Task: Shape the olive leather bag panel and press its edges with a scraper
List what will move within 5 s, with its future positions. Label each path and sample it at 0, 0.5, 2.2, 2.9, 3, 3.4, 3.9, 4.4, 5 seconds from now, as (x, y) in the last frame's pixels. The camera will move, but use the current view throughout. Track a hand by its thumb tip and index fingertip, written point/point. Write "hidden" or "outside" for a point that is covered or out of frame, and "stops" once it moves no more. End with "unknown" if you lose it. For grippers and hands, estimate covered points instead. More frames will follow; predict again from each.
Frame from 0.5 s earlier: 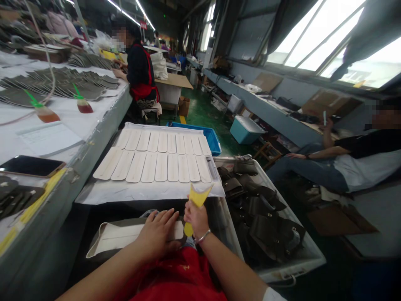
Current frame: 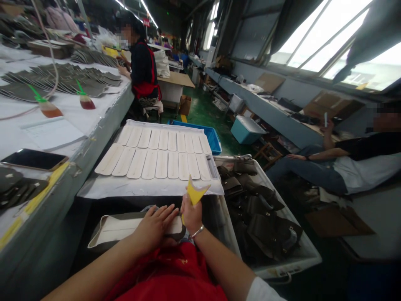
yellow plastic scraper: (191, 209) (186, 215) (107, 205) (120, 211) (124, 210) (146, 209) (127, 255) (98, 278) (85, 273)
olive leather bag with white base: (135, 231) (136, 227) (142, 224) (138, 224) (139, 221) (145, 226) (143, 232) (144, 229) (148, 224)
left hand: (174, 243)/(178, 211) (173, 242)/(178, 212) (83, 224)/(107, 225) (98, 217)/(110, 216) (101, 213)/(113, 211) (90, 214)/(111, 212) (87, 222)/(101, 216) (72, 219)/(110, 213) (90, 213)/(112, 212)

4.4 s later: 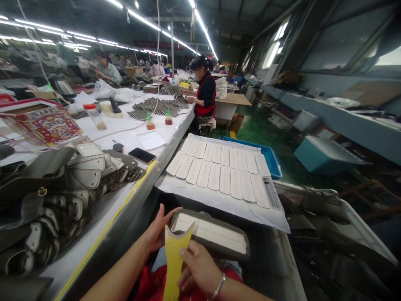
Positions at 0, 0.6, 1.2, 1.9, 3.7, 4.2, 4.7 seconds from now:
yellow plastic scraper: (174, 261) (165, 252) (169, 247) (177, 241) (201, 262) (265, 255) (268, 230)
olive leather bag with white base: (210, 236) (212, 232) (213, 233) (217, 229) (210, 235) stops
left hand: (164, 204)/(182, 209) (172, 203)/(183, 209) (172, 205)/(182, 209) (181, 204)/(186, 209) (163, 202)/(175, 205) (177, 219)/(179, 209) (172, 225)/(176, 212)
right hand: (179, 250)/(177, 249) (172, 234)/(163, 248) (174, 236)/(165, 253) (183, 229)/(172, 245) (210, 247)/(204, 259) (267, 241)/(260, 237) (261, 221)/(259, 218)

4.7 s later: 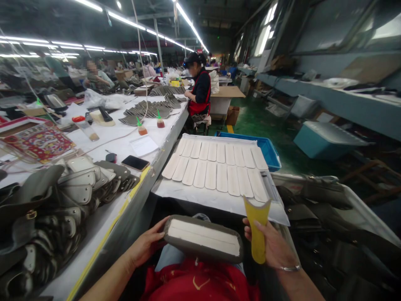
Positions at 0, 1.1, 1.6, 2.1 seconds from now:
yellow plastic scraper: (258, 229) (168, 204) (153, 209) (206, 186)
olive leather bag with white base: (204, 238) (195, 236) (191, 232) (195, 237)
right hand: (250, 221)/(249, 217) (159, 200)/(163, 201) (151, 209)/(151, 204) (198, 191)/(200, 188)

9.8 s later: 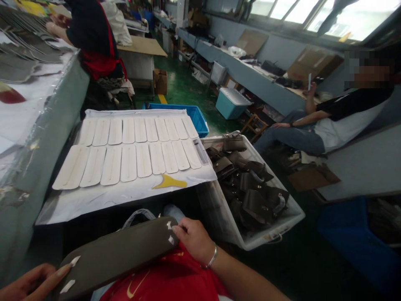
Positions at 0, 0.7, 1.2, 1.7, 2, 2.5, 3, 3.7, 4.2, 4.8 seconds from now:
olive leather panel with white tabs: (118, 257) (114, 258) (114, 256) (114, 258) (113, 259) (111, 257) (112, 251) (83, 260) (104, 254) (105, 251)
right hand: (175, 228)/(179, 236) (174, 230)/(179, 236) (175, 230)/(180, 236) (175, 231)/(181, 236) (174, 232)/(180, 237) (174, 230)/(182, 231) (96, 287)/(98, 233) (91, 274)/(79, 232) (100, 283)/(87, 241) (104, 280)/(89, 243)

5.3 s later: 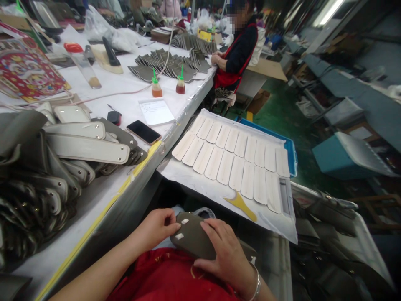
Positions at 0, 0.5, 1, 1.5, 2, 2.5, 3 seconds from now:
olive leather panel with white tabs: (211, 242) (211, 244) (213, 247) (224, 251) (214, 252) (214, 251) (226, 256)
left hand: (179, 225)/(171, 228) (182, 224)/(181, 212) (184, 226)/(185, 215) (220, 270)/(234, 233) (245, 286)/(252, 257) (232, 278)/(241, 243) (216, 269)/(230, 238)
right hand: (197, 265)/(202, 226) (198, 264)/(204, 221) (188, 256)/(195, 225) (270, 263)/(275, 231) (273, 273)/(260, 259) (267, 277)/(258, 259) (238, 294)/(242, 242)

